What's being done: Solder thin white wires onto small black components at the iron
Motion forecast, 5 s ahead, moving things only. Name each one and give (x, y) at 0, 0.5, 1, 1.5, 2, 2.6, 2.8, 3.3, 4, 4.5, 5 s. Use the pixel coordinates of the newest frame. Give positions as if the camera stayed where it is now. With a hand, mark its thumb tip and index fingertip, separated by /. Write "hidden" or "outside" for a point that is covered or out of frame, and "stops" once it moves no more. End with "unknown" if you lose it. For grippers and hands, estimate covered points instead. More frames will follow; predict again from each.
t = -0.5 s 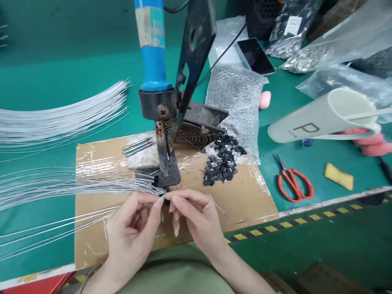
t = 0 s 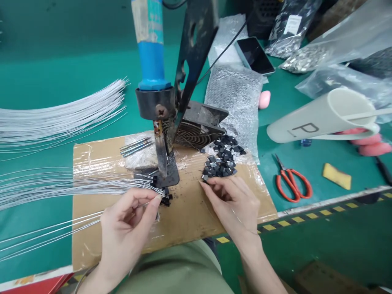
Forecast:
small bunch of thin white wires: (77, 225) (76, 223) (77, 218) (79, 216) (80, 214) (77, 210) (77, 208) (77, 206) (74, 206) stops
thin silver solder wire: (234, 213) (228, 200) (208, 210) (209, 209) (201, 199) (194, 211) (196, 211) (194, 207) stops
small black component with metal face: (203, 179) (200, 184) (168, 198) (168, 197) (167, 194) (164, 187) (163, 185) stops
left hand: (156, 199)/(158, 200) (157, 198)/(159, 204) (163, 202)/(165, 209) (163, 202)/(165, 209) (163, 197)/(164, 202) (159, 190)/(159, 195) (159, 187)/(158, 193) (157, 184)/(157, 190) stops
right hand: (206, 181)/(208, 184) (199, 186)/(198, 184) (172, 195)/(169, 196) (172, 194)/(169, 198) (201, 191)/(181, 172) (183, 197)/(188, 208) (177, 197)/(184, 206) stops

